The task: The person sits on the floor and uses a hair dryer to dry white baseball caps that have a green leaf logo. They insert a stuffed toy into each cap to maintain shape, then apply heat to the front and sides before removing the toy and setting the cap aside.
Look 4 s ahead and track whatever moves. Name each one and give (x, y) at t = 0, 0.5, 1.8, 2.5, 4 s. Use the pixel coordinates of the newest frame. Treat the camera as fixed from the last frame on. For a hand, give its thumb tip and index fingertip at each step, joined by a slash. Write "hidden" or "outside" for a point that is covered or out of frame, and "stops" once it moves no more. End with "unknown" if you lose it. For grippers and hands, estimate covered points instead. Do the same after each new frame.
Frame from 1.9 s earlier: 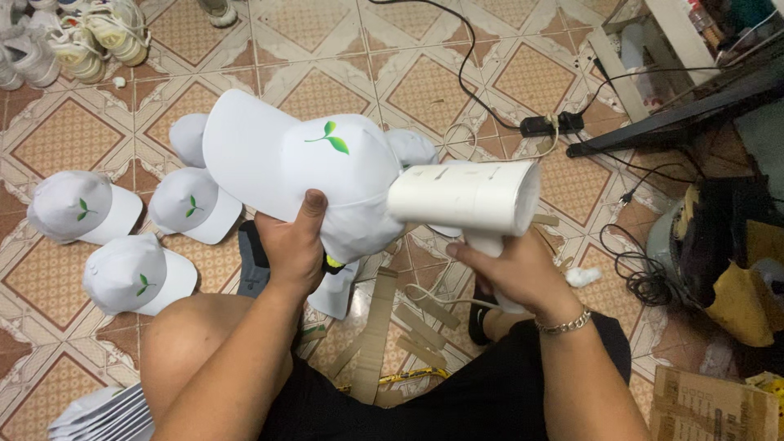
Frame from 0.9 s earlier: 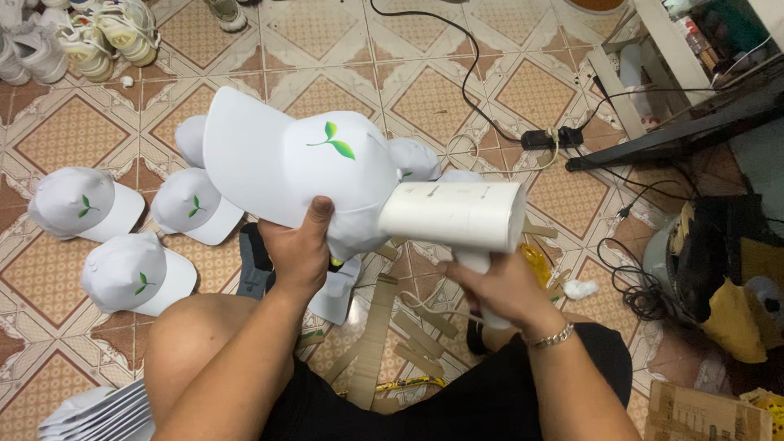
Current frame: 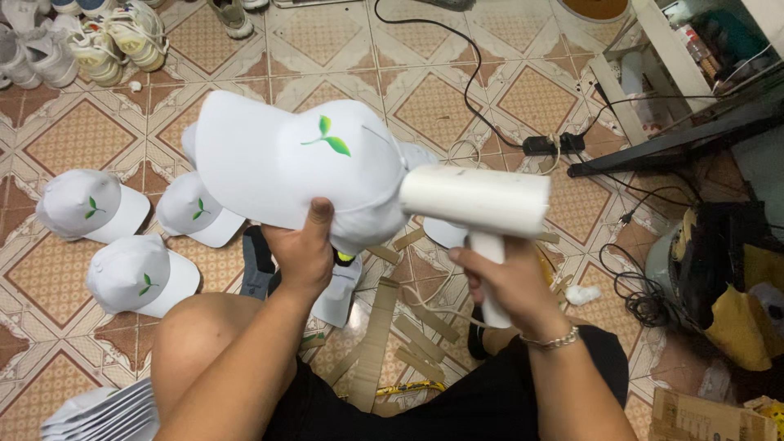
white cap with green leaf logo: (309, 169) (310, 173) (313, 170) (337, 181) (282, 200)
white handheld hair dryer: (478, 208) (463, 209) (458, 230) (455, 239) (407, 275)
watermelon plush toy and cloth bundle: (343, 256) hidden (342, 257) hidden (286, 266)
left hand: (325, 200)/(309, 176) (342, 215)/(324, 194) (324, 193)/(313, 173) (343, 202)/(337, 182) (260, 175)/(268, 171)
right hand: (452, 255)/(465, 252) (436, 259)/(446, 266) (449, 273)/(457, 240) (444, 283)/(450, 250) (416, 293)/(419, 286)

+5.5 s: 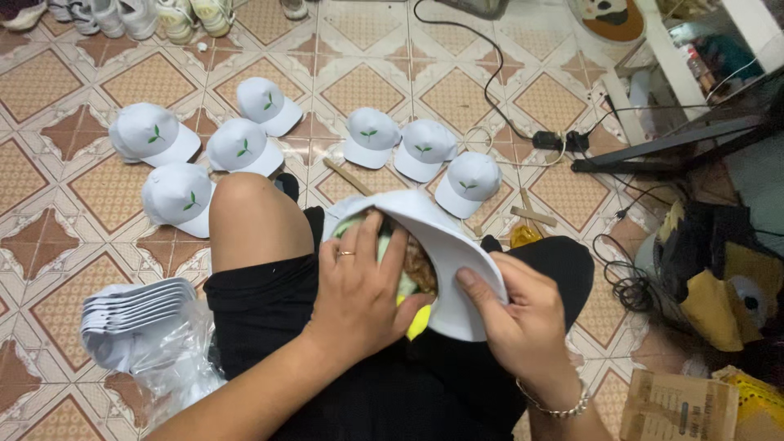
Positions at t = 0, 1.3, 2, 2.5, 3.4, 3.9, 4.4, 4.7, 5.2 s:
white cap with green leaf logo: (435, 255) (477, 234) (519, 208) (357, 227) (313, 98) (276, 67) (282, 84) (324, 62) (455, 229)
watermelon plush toy and cloth bundle: (404, 272) (245, 325) (367, 269) (401, 289) stops
short brown cardboard strip: (417, 200) (417, 200) (417, 200) (417, 200) (417, 200) (429, 179) (444, 150) (457, 128) (463, 215)
left hand: (428, 299)/(401, 227) (206, 340)/(206, 331) (391, 264)/(390, 233) (360, 268)/(355, 270) (305, 115)/(295, 113) (277, 81)/(270, 88) (280, 109)/(274, 118) (331, 98)/(321, 101) (394, 265)/(398, 253)
right hand: (464, 275)/(461, 267) (538, 248)/(536, 243) (556, 273)/(561, 259) (406, 296)/(406, 284) (465, 206)/(468, 203) (414, 194)/(418, 193) (401, 167)/(400, 165) (466, 100)/(463, 102) (476, 237)/(469, 218)

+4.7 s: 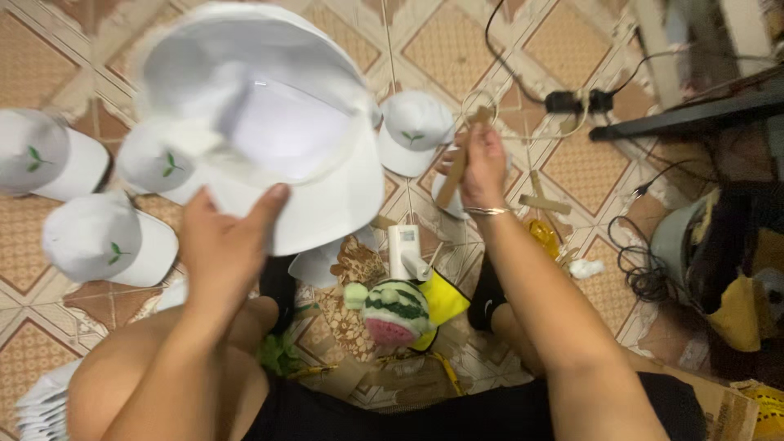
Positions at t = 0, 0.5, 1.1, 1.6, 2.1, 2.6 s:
white cap with green leaf logo: (263, 129) outside outside outside outside outside
short brown cardboard strip: (459, 163) outside hidden hidden outside hidden
left hand: (281, 190)/(267, 185) outside outside outside outside outside
right hand: (471, 125)/(466, 123) outside outside outside outside outside

